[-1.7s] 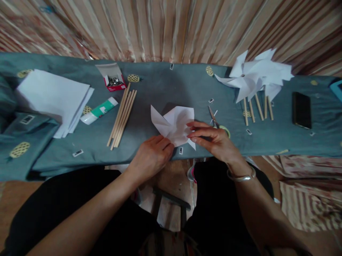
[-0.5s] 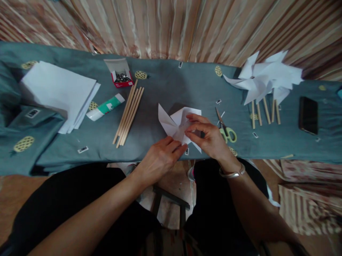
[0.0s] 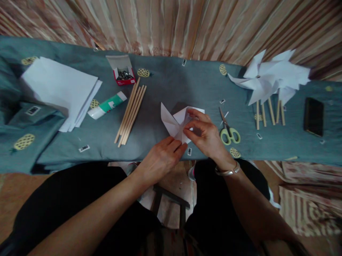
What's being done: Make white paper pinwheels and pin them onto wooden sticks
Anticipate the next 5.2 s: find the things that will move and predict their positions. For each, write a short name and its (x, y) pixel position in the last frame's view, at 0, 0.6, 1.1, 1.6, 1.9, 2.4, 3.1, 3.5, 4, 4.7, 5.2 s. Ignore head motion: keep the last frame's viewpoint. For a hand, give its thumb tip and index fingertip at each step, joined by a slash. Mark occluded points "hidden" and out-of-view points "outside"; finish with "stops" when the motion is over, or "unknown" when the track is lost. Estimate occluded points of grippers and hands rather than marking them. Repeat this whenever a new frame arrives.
white paper pinwheel: (181, 126) (181, 126) (181, 126) (180, 126) (180, 126) (179, 125) (182, 126) (182, 127) (178, 132) stops
left hand: (179, 152)/(185, 146) (178, 150)/(184, 146) (179, 150)/(183, 146) (180, 149)/(181, 149) (177, 149)/(181, 147) (164, 136)/(172, 132) (182, 146)/(185, 141) (172, 142)/(178, 139) (177, 146)/(179, 141) (174, 154)/(175, 156) (168, 153)/(169, 157)
right hand: (185, 130)/(183, 131) (184, 130)/(183, 131) (184, 130)/(183, 130) (186, 135)/(176, 131) (186, 137)/(175, 130) (188, 136)/(178, 130) (194, 133)/(182, 129) (201, 121)/(193, 110) (201, 137)/(198, 136) (211, 145)/(196, 134) (194, 156)/(189, 144)

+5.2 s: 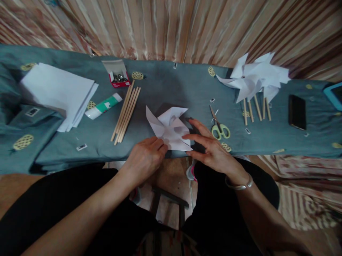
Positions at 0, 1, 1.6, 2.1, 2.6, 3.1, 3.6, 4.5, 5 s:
left hand: (162, 149)/(163, 153) (162, 155)/(164, 155) (161, 154)/(163, 156) (162, 153)/(162, 156) (162, 152)/(163, 155) (159, 151)/(160, 154) (146, 133)/(151, 130) (164, 136)/(166, 135) (165, 136)/(168, 135)
right hand: (187, 151)/(181, 140) (172, 133)/(167, 132) (170, 132)/(168, 132) (170, 132)/(168, 133) (169, 133)/(161, 129) (170, 137)/(161, 128) (171, 139)/(161, 134) (172, 137)/(163, 131) (174, 140)/(164, 131)

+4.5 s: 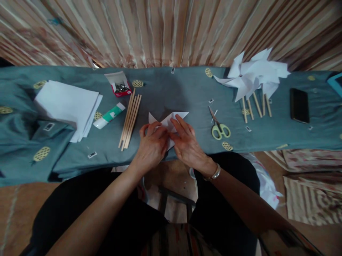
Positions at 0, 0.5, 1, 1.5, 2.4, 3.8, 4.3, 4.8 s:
white paper pinwheel: (169, 130) (170, 131) (170, 131) (170, 130) (169, 128) (171, 135) (174, 136) (175, 129)
left hand: (167, 140)/(170, 139) (168, 140)/(171, 138) (167, 140)/(171, 138) (168, 140)/(171, 140) (167, 140)/(170, 139) (168, 136)/(165, 128) (179, 139)/(176, 132) (178, 133)/(173, 126)
right hand: (175, 141)/(166, 135) (177, 143)/(167, 135) (176, 143)/(167, 136) (180, 142)/(170, 136) (174, 140)/(165, 132) (181, 141)/(173, 139) (186, 144)/(175, 139) (189, 145)/(177, 133)

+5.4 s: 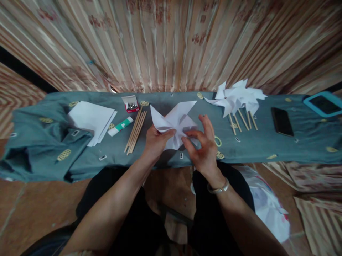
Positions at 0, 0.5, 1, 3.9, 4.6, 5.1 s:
white paper pinwheel: (176, 128) (179, 127) (180, 126) (80, 100) (125, 104) (152, 108)
metal thumbtack: hidden hidden hidden hidden (175, 122) (179, 129)
left hand: (178, 131)/(172, 127) (181, 129)/(175, 126) (182, 128)/(176, 124) (84, 101)/(75, 94) (129, 103)/(123, 101) (154, 109)/(149, 108)

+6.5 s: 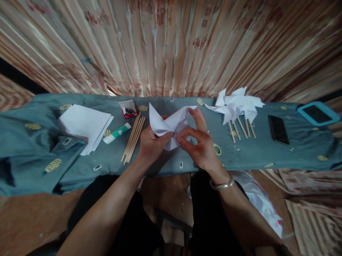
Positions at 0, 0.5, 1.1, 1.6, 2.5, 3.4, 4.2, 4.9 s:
left hand: (173, 132)/(168, 123) (176, 135)/(171, 124) (177, 136)/(171, 125) (176, 137)/(172, 125) (179, 137)/(173, 124) (180, 139)/(176, 136) (178, 138)/(172, 136) (176, 139)/(167, 139)
right hand: (178, 139)/(178, 140) (179, 139)/(179, 140) (178, 139)/(179, 140) (178, 139)/(178, 139) (178, 138)/(190, 118) (179, 138)/(189, 116) (178, 138)/(188, 116) (177, 139)/(187, 118)

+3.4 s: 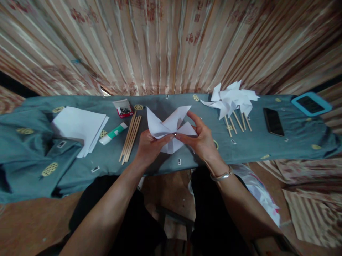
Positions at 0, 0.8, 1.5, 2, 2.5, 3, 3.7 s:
white paper pinwheel: (173, 132) (172, 133) (172, 133) (172, 133) (172, 133) (171, 135) (177, 140)
metal thumbtack: (175, 134) (174, 135) (174, 135) (173, 135) (173, 134) (172, 136) (178, 142)
left hand: (175, 136)/(172, 133) (174, 135)/(168, 133) (172, 136)/(163, 137) (171, 135)/(162, 132) (171, 135)/(163, 134) (173, 139)/(169, 137) (135, 135)/(136, 136)
right hand: (174, 135)/(184, 113) (173, 135)/(183, 112) (173, 136)/(182, 115) (173, 136)/(180, 117) (173, 135)/(179, 118) (172, 136)/(178, 122) (179, 142)/(185, 123)

